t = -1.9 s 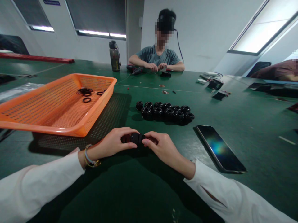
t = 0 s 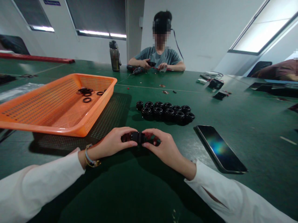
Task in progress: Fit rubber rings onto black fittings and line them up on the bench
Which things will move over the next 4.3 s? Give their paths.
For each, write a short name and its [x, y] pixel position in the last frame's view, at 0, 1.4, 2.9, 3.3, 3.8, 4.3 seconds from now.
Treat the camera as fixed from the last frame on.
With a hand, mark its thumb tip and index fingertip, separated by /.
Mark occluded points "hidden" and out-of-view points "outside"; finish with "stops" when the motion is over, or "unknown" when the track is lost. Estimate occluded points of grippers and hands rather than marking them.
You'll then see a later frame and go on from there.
right hand: [144, 144]/[141, 135] [143, 142]/[140, 136] [142, 141]/[140, 141] [142, 141]/[140, 142] [143, 138]/[142, 145] [144, 143]/[141, 133]

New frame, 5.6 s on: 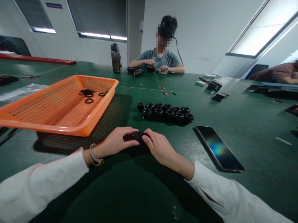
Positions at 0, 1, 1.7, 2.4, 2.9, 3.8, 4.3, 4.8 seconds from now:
left hand: [139, 143]/[140, 134] [139, 138]/[138, 138] [140, 141]/[141, 135] [139, 143]/[141, 135] [140, 140]/[141, 137] [139, 144]/[139, 136] [140, 144]/[139, 136] [141, 140]/[137, 144]
right hand: [142, 136]/[142, 140] [142, 142]/[139, 134] [142, 140]/[138, 136] [141, 135]/[140, 143] [142, 142]/[138, 133] [142, 140]/[140, 142] [142, 137]/[142, 144] [144, 142]/[140, 136]

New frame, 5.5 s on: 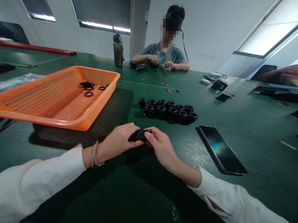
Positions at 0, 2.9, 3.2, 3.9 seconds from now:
black plastic fitting with cap nut: [141, 135] [139, 108] stops
right hand: [145, 132]/[141, 134] [142, 138]/[137, 133] [142, 138]/[136, 137] [159, 122]/[156, 119]

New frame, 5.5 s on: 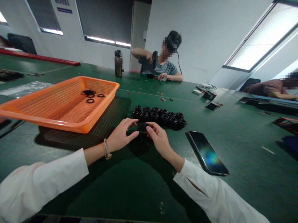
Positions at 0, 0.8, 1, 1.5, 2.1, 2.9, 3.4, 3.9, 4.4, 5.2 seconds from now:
black threaded fitting body: [144, 128] [147, 124] [146, 125] [142, 130] [143, 132] [141, 134] stops
black domed cap nut: [139, 127] [130, 125] [131, 127] [135, 130] [135, 131] [135, 133] stops
left hand: [138, 132]/[140, 122] [132, 130]/[133, 121] [132, 133]/[135, 119] [136, 135]/[139, 127] [137, 138]/[137, 129] [137, 139]/[137, 132] stops
right hand: [146, 127]/[144, 125] [151, 125]/[150, 124] [149, 128]/[149, 125] [145, 136]/[145, 128] [144, 138]/[142, 130] [142, 139]/[140, 134] [142, 140]/[141, 132] [142, 140]/[140, 132] stops

